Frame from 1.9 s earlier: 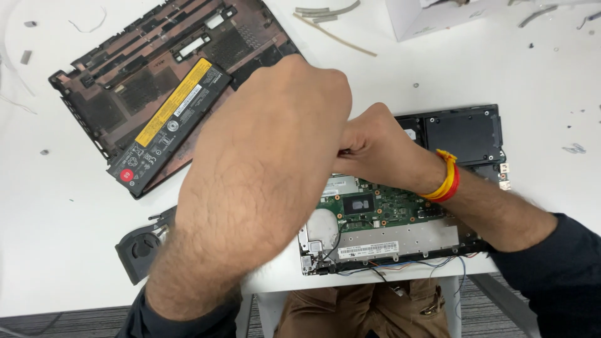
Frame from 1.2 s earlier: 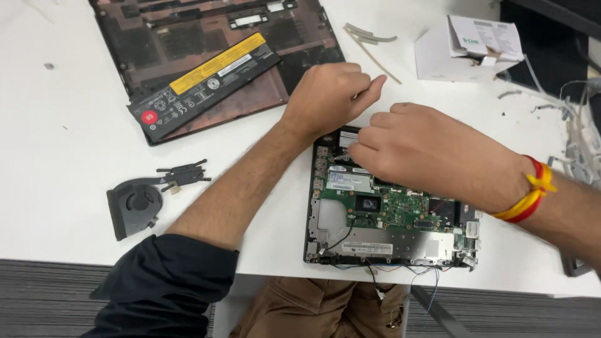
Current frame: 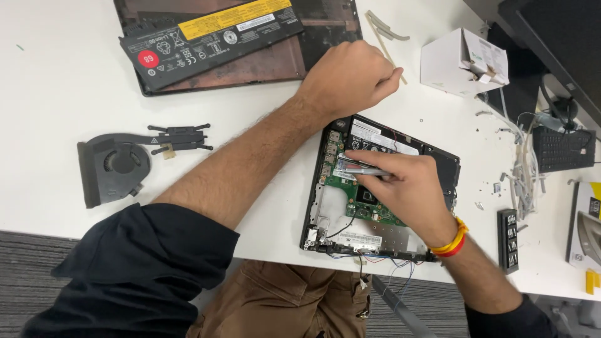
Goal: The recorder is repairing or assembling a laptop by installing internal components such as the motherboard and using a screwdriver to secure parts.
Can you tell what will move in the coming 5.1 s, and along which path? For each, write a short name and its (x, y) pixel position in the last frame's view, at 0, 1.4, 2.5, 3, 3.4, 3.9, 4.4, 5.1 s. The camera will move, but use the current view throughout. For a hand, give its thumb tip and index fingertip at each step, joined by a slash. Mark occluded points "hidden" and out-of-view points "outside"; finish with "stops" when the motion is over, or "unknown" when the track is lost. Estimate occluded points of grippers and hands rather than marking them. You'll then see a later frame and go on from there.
silver precision screwdriver: (368, 171) (343, 175) (400, 183) (390, 161) (379, 154) (374, 147) (377, 136) (380, 150)
right hand: (356, 175)/(351, 154) (341, 174)/(323, 159) (391, 185)/(394, 165) (377, 166)/(383, 152) (391, 162)/(395, 146) (383, 157)/(387, 141) (386, 153)/(380, 134) (396, 146)/(420, 163)

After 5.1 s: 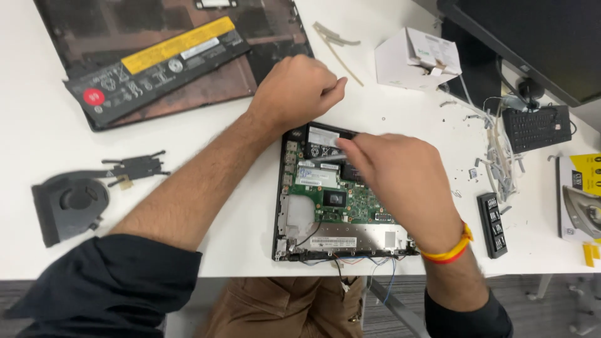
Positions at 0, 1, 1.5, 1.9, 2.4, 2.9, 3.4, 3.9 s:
silver precision screwdriver: (332, 158) (436, 210) stops
left hand: (347, 84)/(324, 96) (428, 281)/(408, 281) outside outside outside outside outside/(354, 324) outside/(330, 321)
right hand: (344, 152)/(370, 165) (442, 245)/(453, 242) outside/(343, 314) unknown

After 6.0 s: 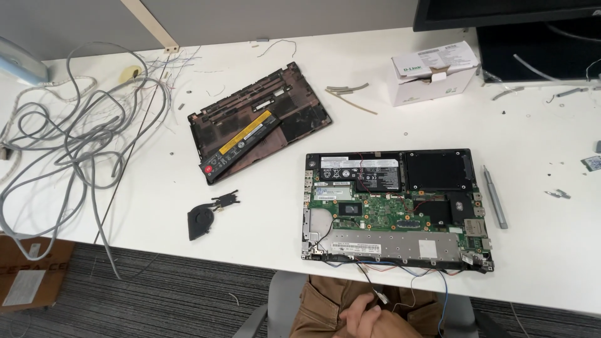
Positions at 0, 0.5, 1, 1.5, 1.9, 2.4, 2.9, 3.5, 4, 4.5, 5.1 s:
silver precision screwdriver: (495, 197) (495, 197) (495, 197) (495, 197) (495, 197) (495, 197) (502, 208) (507, 211) (525, 201) (530, 193) (540, 209)
right hand: (344, 313)/(370, 297) (351, 310)/(370, 295) outside outside (524, 238)/(526, 239) (506, 216)/(523, 207) (502, 219)/(519, 210) (507, 220)/(517, 216) (534, 215)/(543, 218) (537, 215)/(548, 218) (529, 214)/(539, 223)

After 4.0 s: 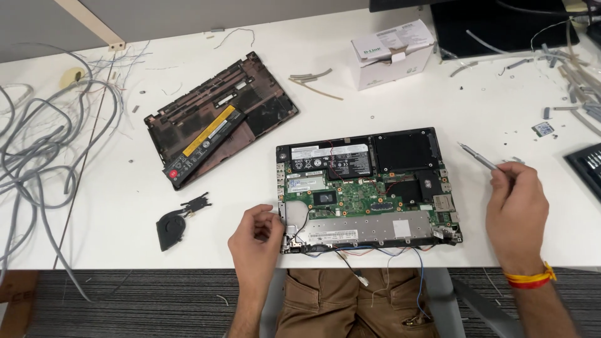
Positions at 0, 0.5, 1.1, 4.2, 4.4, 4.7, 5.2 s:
silver precision screwdriver: (485, 161) (488, 153) (481, 151) (564, 218) (581, 208) outside outside
left hand: (276, 219)/(269, 208) (274, 214)/(268, 209) (271, 200)/(266, 186) unknown
right hand: (493, 173)/(500, 175) (496, 173)/(505, 175) (489, 173)/(498, 180) (579, 235)/(592, 253) (588, 225)/(595, 239) outside outside

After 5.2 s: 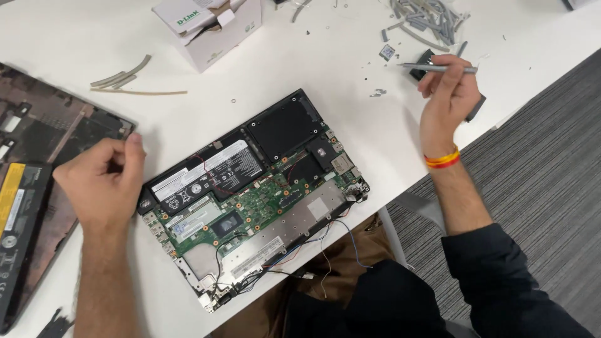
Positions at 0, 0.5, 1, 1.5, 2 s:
silver precision screwdriver: (439, 68) (408, 61) (395, 64) (400, 61) (302, 140)
left hand: (133, 139)/(135, 151) (134, 130)/(134, 148) (133, 130)/(132, 146) (134, 136)/(135, 153) (234, 181)/(210, 165)
right hand: (447, 66)/(434, 64) (415, 54)/(404, 61) (402, 56)/(394, 60) (407, 58)/(396, 61) (333, 133)/(314, 131)

